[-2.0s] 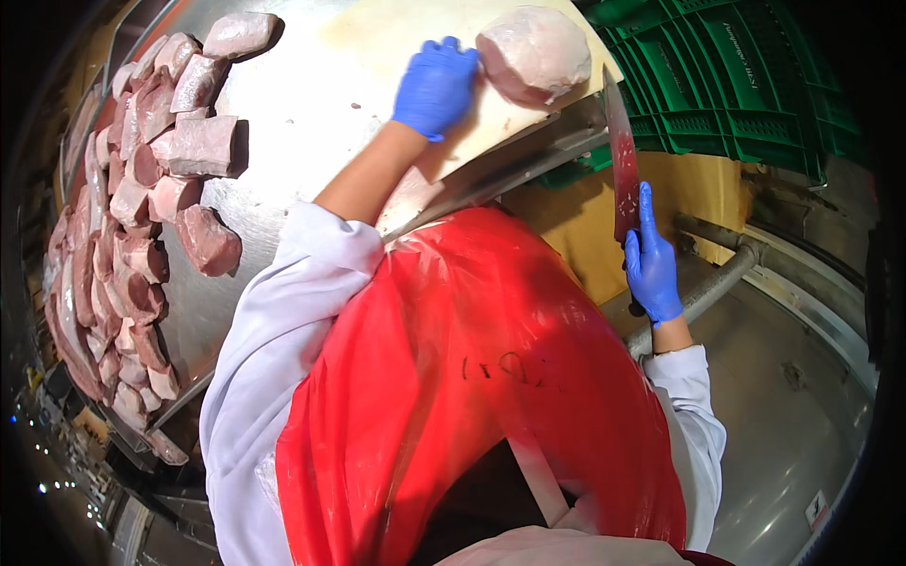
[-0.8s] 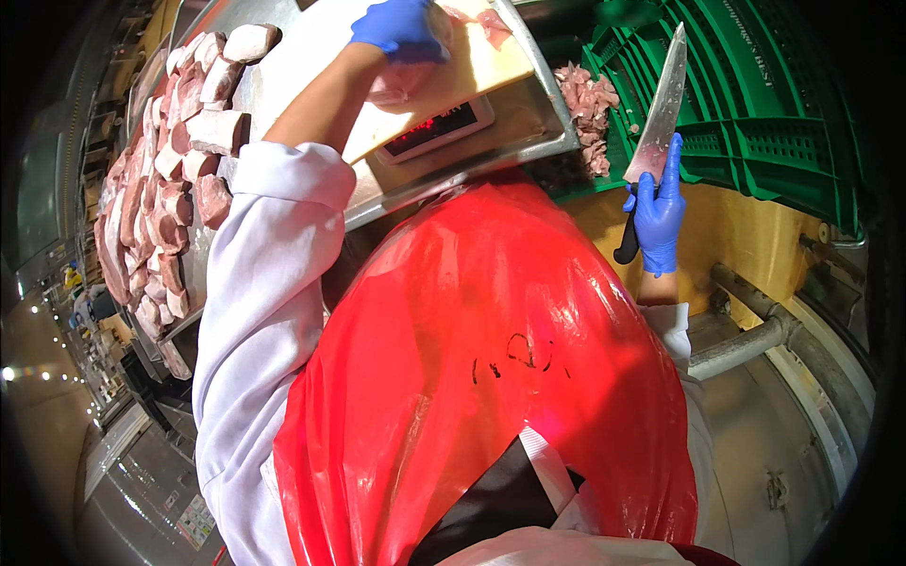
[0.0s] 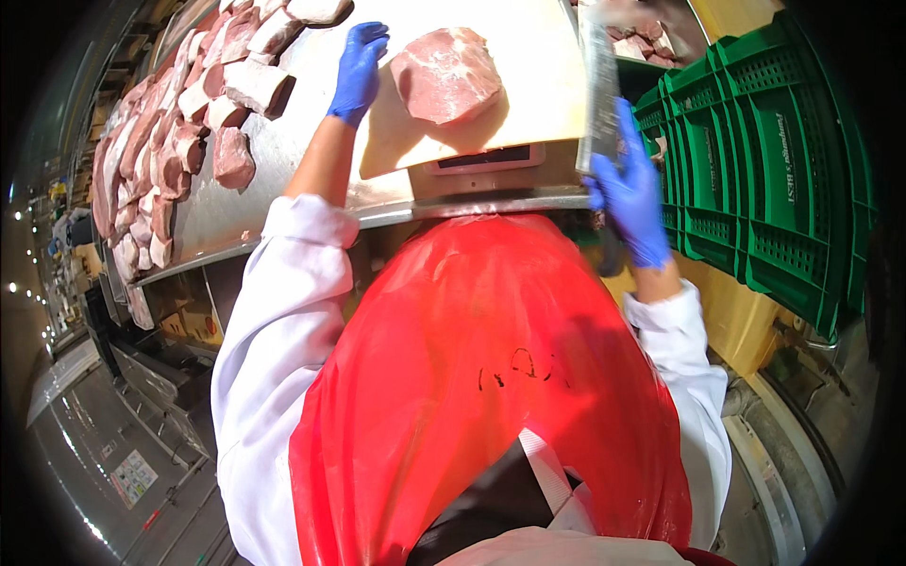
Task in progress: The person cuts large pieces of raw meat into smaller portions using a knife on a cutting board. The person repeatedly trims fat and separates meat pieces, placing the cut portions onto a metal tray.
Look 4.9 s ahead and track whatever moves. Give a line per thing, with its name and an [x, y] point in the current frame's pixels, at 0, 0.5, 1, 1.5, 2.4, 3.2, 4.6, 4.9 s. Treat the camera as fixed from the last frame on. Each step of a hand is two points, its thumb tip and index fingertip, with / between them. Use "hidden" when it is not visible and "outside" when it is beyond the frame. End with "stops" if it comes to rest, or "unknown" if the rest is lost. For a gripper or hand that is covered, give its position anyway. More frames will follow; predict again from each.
large knife with black handle: [603, 134] [532, 12] [477, 140] [511, 133] [564, 249] [646, 199] [488, 99] [481, 180]
round chunk of raw meat: [446, 76] [477, 66] [475, 69] [481, 67] [432, 75] [488, 64] [475, 59] [468, 66]
thin meat trimming: hidden hidden hidden hidden hidden hidden [435, 89] [417, 88]
left hand: [381, 46]/[380, 29] [456, 122]/[460, 109] [356, 80]/[353, 74] [438, 89]/[429, 86] outside [467, 62]/[426, 44] [440, 96]/[431, 96] [407, 91]/[400, 91]
right hand: [596, 157]/[618, 105] [521, 20]/outside [499, 187]/[492, 133] [518, 173]/[534, 116] [540, 277]/[599, 247] [620, 223]/[658, 194] [494, 129]/[505, 73] [498, 219]/[494, 163]

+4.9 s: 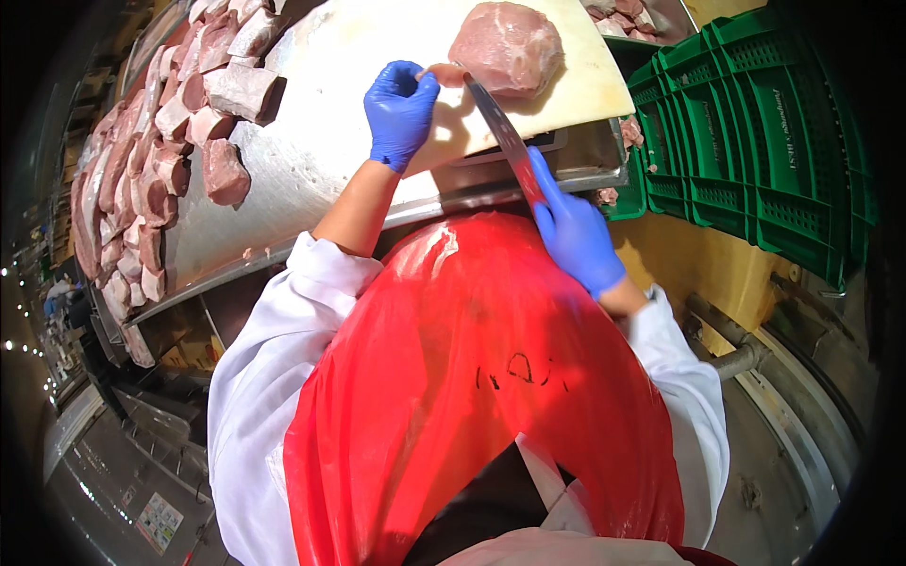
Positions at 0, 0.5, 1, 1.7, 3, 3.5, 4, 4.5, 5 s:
large knife with black handle: [521, 167] [484, 56] [566, 224] [667, 242] [580, 31] [539, 59] [548, 54] [544, 78] [585, 214]
round chunk of raw meat: [505, 51] [505, 51] [505, 51] [511, 53] [486, 72] [486, 72] [497, 64] [517, 68] [517, 68]
left hand: [433, 77]/[426, 77] [429, 70]/[424, 70] outside [537, 58]/[559, 11] [390, 87]/[379, 74] [379, 72]/[396, 48] [446, 46]/[446, 29] [390, 95]/[411, 74] [483, 81]/[461, 71]
right hand: [540, 206]/[534, 149] [488, 83]/[504, 34] [548, 260]/[594, 208] [653, 259]/[689, 235] [569, 49]/[586, 1] [544, 78]/[547, 23] [537, 57]/[557, 22] [559, 113]/[560, 60] [601, 245]/[602, 199]

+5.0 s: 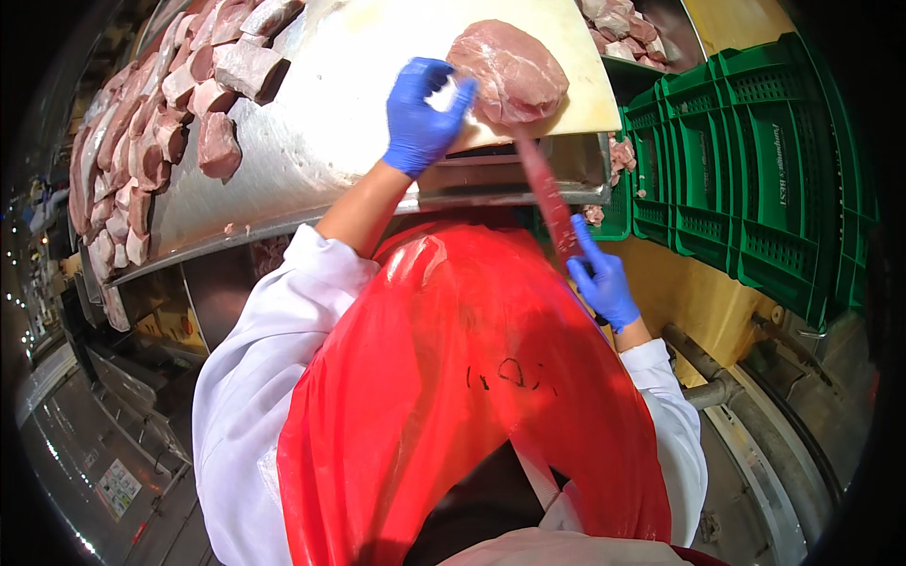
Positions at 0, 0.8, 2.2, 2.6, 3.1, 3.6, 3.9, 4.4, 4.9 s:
large knife with black handle: [558, 226] [499, 204] [483, 112] [609, 200] [635, 228] [620, 172] [541, 119] [557, 199] [511, 94]
round chunk of raw meat: [508, 74] [508, 74] [508, 74] [508, 74] [520, 86] [481, 66] [492, 74] stops
thin meat trimming: hidden [451, 84] [356, 29] [685, 95] hidden hidden hidden hidden hidden
left hand: [469, 83]/[449, 72] [444, 90]/[439, 97] [353, 21]/[356, 17] [644, 57]/[662, 47] [491, 98]/[550, 67] [428, 32]/[420, 9] [387, 53]/[365, 38] [369, 68]/[355, 53] [435, 95]/[430, 90]
right hand: [572, 259]/[577, 213] [510, 250]/[520, 199] [486, 156]/[511, 103] [595, 227]/[634, 195] [626, 243]/[653, 218] [609, 203]/[637, 163] [554, 160]/[559, 108] [586, 226]/[573, 181] [520, 132]/[522, 78]

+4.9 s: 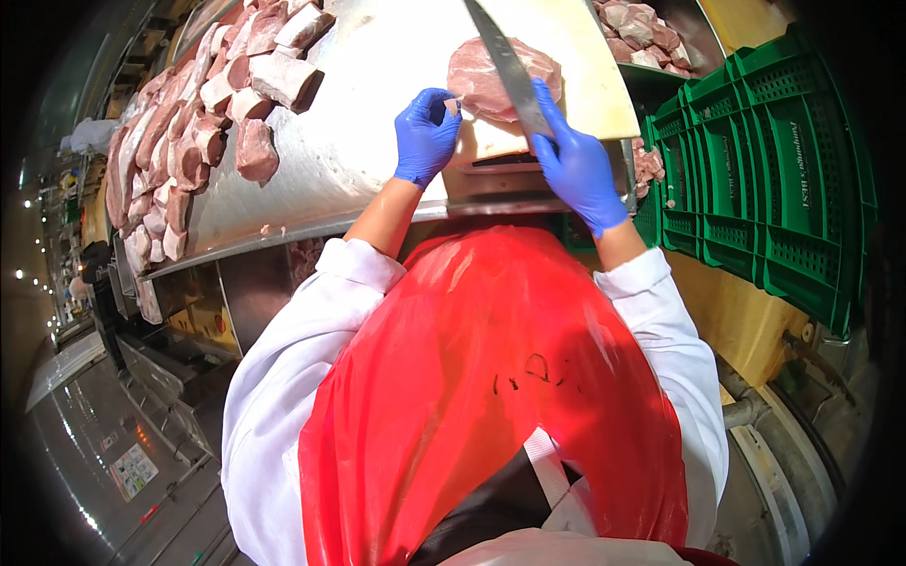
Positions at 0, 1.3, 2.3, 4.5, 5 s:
large knife with black handle: [527, 102] [623, 213] [673, 201] [507, 102] [499, 195]
thin meat trimming: [454, 105] [653, 124] hidden hidden hidden
left hand: [458, 106]/[453, 101] [614, 67]/[627, 34] [407, 69]/[380, 59] [467, 106]/[456, 103] [434, 104]/[434, 107]
right hand: [538, 138]/[537, 86] [613, 231]/[652, 199] [673, 206]/[688, 178] [511, 133]/[520, 83] [516, 247]/[516, 194]

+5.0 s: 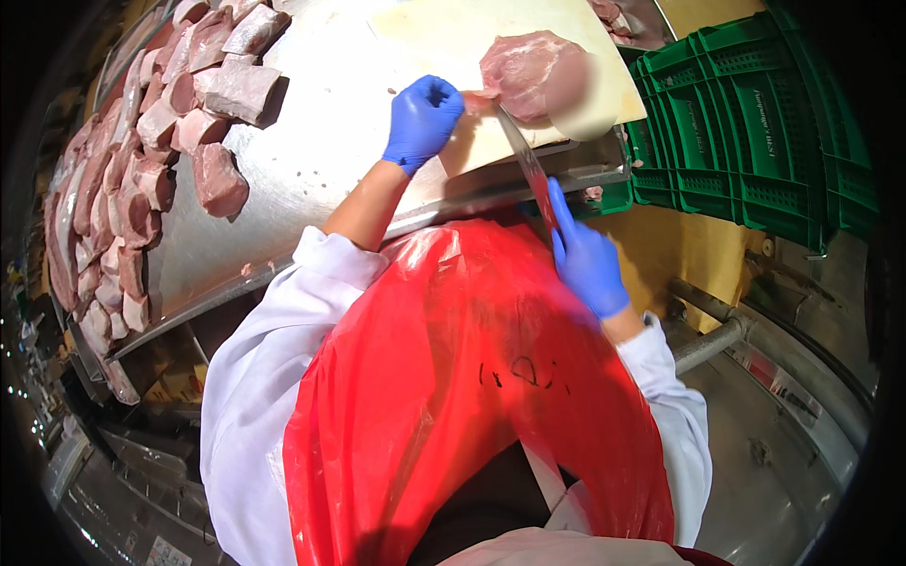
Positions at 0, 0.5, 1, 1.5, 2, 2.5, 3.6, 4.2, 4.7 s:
large knife with black handle: [538, 184] [518, 75] [567, 215] [634, 221] [656, 200] [649, 173] [590, 218] [579, 96] [542, 102]
round chunk of raw meat: [535, 76] [535, 76] [535, 76] [535, 76] [513, 68] [511, 66] [549, 66] [538, 61] [546, 62]
thin meat trimming: [478, 100] [484, 83] [399, 11] [676, 106] hidden hidden hidden hidden hidden
left hand: [456, 95]/[453, 99] [478, 92]/[479, 81] [402, 18]/[409, 10] [664, 44]/[658, 12] [547, 60]/[536, 33] [489, 92]/[502, 21] [462, 42]/[438, 21] [523, 78]/[521, 67] [512, 63]/[506, 62]
right hand: [559, 231]/[558, 181] [524, 118]/[534, 67] [574, 249]/[587, 198] [631, 242]/[652, 209] [655, 220]/[670, 188] [650, 194]/[666, 159] [613, 234]/[603, 189] [576, 121]/[595, 77] [547, 126]/[555, 78]

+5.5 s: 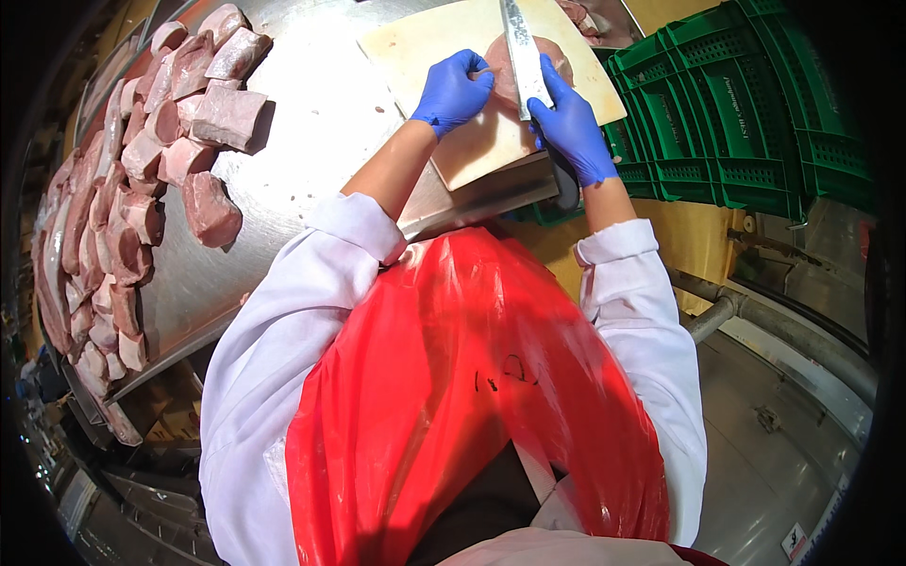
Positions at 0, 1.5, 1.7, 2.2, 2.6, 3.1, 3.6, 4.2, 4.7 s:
large knife with black handle: [531, 85] [644, 197] [641, 201] [646, 219] [652, 184] [641, 193] [645, 157] [611, 146] [650, 151]
round chunk of raw meat: [528, 74] [490, 49] [507, 50] [461, 57] outside hidden hidden hidden hidden
oblong chunk of raw meat: [212, 209] [212, 209] [212, 209] [212, 209] [212, 209] [212, 209] [212, 209] [202, 232] [452, 69]
left hand: [494, 76]/[481, 72] [501, 56]/[491, 19] [526, 69]/[509, 29] [437, 52]/[431, 32] outside [520, 26]/outside [336, 51]/[308, 42] [200, 216]/[203, 215] [427, 52]/[438, 42]
right hand: [531, 103]/[541, 63] [644, 219]/[650, 183] [641, 220]/[648, 185] [643, 237]/[653, 207] [648, 207]/[661, 175] [639, 213]/[651, 182] [641, 178]/[657, 147] [611, 174]/[627, 131] [645, 176]/[665, 138]

